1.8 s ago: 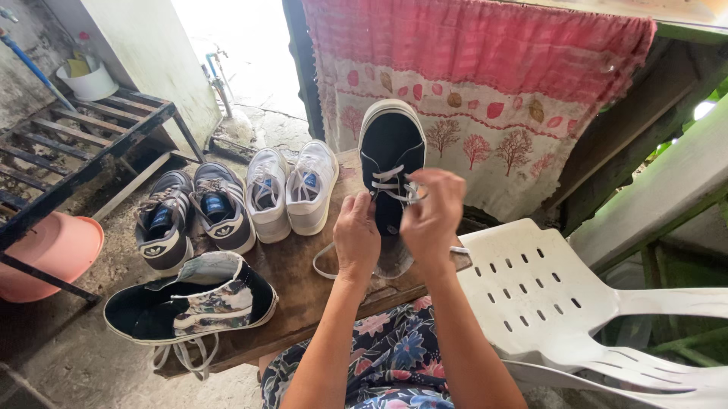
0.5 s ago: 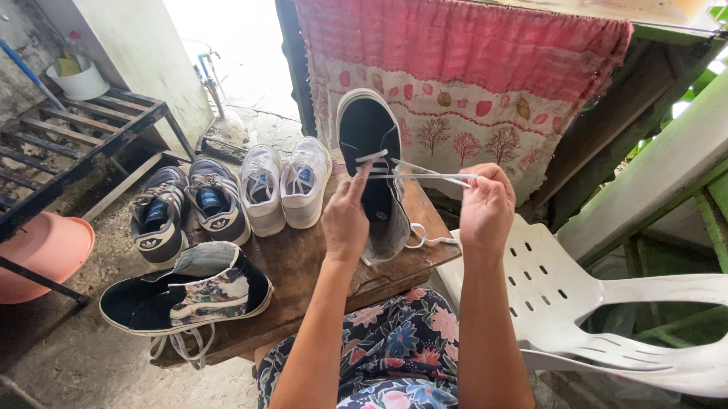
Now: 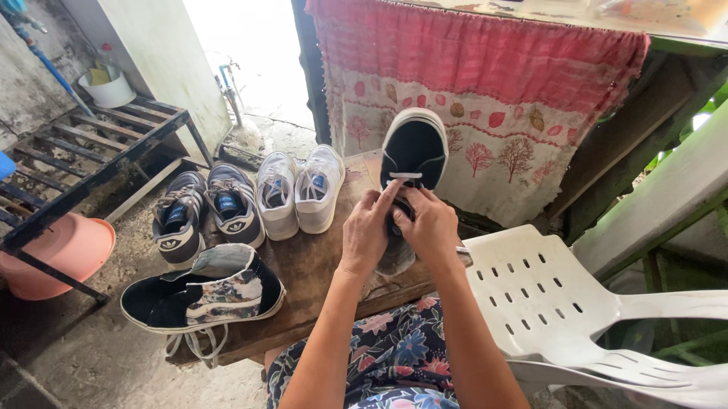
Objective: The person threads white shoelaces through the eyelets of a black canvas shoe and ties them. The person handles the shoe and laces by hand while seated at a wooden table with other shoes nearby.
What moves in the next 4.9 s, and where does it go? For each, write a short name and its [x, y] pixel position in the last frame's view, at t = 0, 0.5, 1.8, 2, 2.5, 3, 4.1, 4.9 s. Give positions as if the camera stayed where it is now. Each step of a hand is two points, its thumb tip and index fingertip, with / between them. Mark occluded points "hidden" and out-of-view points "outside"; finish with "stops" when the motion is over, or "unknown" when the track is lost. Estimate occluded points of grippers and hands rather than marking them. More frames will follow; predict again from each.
black canvas high-top shoe: [407, 187] [396, 185] [401, 185] [404, 188] [422, 192] [424, 190] [398, 179] [413, 189]
white shoelace: [406, 184] [431, 193] [447, 207] [412, 197] [426, 200] [424, 201] [400, 194] [408, 184]
left hand: [382, 215]/[398, 178] [368, 201]/[389, 168] [371, 206]/[394, 173] [376, 211]/[397, 176] [393, 211]/[417, 180] [398, 206]/[417, 178] [366, 191]/[368, 175] [383, 202]/[385, 188]
right hand: [396, 210]/[402, 190] [486, 191]/[483, 202] [524, 217]/[519, 230] [414, 202]/[416, 195] [421, 213]/[424, 224] [411, 216]/[420, 227] [403, 213]/[412, 226] [398, 214]/[418, 202]

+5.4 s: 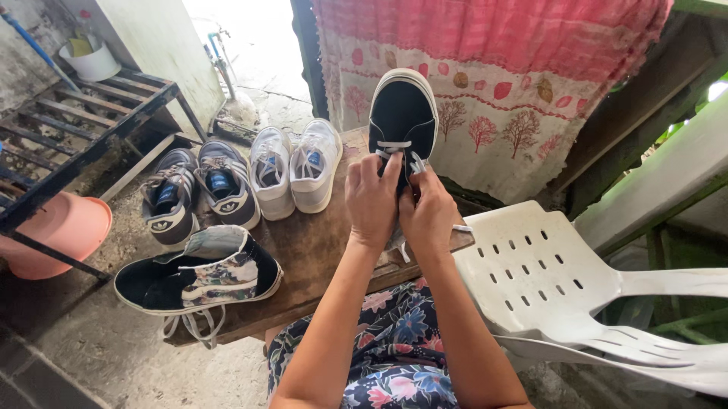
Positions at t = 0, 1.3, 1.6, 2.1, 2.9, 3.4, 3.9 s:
black canvas high-top shoe: [399, 157] [400, 152] [396, 152] [400, 154] [387, 154] [388, 159] [380, 165]
white shoelace: [403, 156] [402, 147] [400, 148] [386, 160] [361, 160] [387, 150] [385, 155]
left hand: [393, 177]/[397, 153] [402, 168]/[403, 162] [392, 171]/[395, 169] [359, 167]/[355, 156] [312, 180]/[316, 173] [384, 173]/[381, 157] [375, 172]/[376, 165]
right hand: [409, 188]/[413, 179] [410, 176]/[419, 180] [414, 169]/[423, 174] [414, 169]/[420, 171] [412, 158]/[420, 165] [402, 172]/[403, 161] [401, 168]/[406, 168]

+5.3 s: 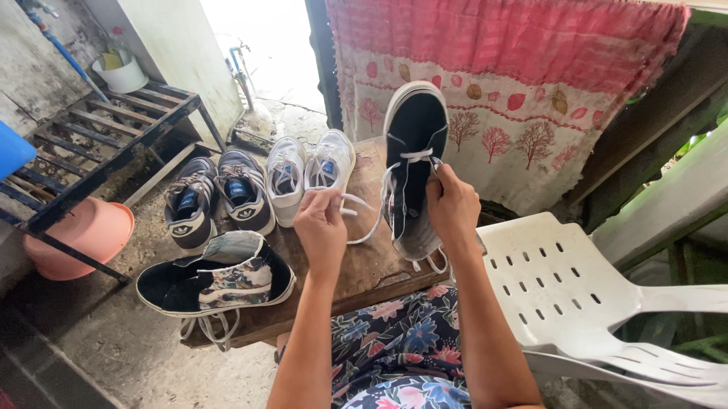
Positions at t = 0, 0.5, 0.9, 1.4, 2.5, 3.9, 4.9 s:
black canvas high-top shoe: [414, 169] [403, 171] [412, 166] [392, 169] [410, 168] [406, 166] [403, 164]
white shoelace: [381, 193] [402, 166] [408, 157] [384, 159] [399, 161] [419, 201] [418, 181]
left hand: [340, 196]/[344, 192] [395, 175]/[381, 167] [391, 177]/[390, 164] [373, 178]/[371, 171] [384, 172]/[382, 169] [378, 166]/[380, 155] [378, 163]/[378, 154]
right hand: [434, 177]/[437, 176] [417, 181]/[423, 178] [406, 170]/[406, 158] [395, 177]/[389, 165] [404, 177]/[397, 169] [450, 209]/[448, 221] [435, 192]/[437, 186]

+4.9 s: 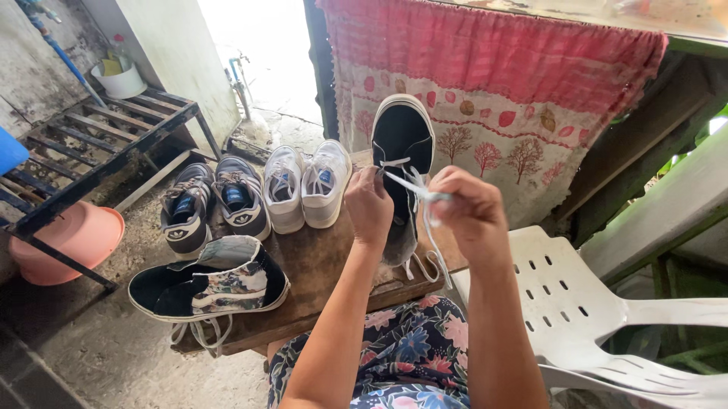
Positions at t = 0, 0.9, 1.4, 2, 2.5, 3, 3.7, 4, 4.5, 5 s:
black canvas high-top shoe: [400, 177] [402, 180] [391, 182] [413, 182] [387, 176] [411, 184] [409, 181] [420, 186] [411, 184] [401, 189]
white shoelace: [416, 193] [396, 171] [398, 211] [409, 205] [400, 201] [406, 183] [408, 177] [419, 181] [409, 184] [406, 179]
left hand: [376, 176]/[377, 167] [380, 182]/[380, 172] [364, 180]/[367, 170] [385, 185]/[392, 174] [362, 182]/[365, 175] [384, 189]/[386, 179] [403, 189]/[409, 174] [412, 192]/[406, 180] [390, 198]/[399, 194] [403, 191]/[402, 188]
right hand: [432, 203]/[434, 198] [394, 186]/[393, 181] [404, 279]/[403, 270] [402, 193]/[408, 191] [381, 254]/[391, 248] [404, 188]/[422, 178] [417, 186]/[425, 182] [426, 186]/[433, 184] [425, 182]/[433, 180] [415, 185]/[420, 182]

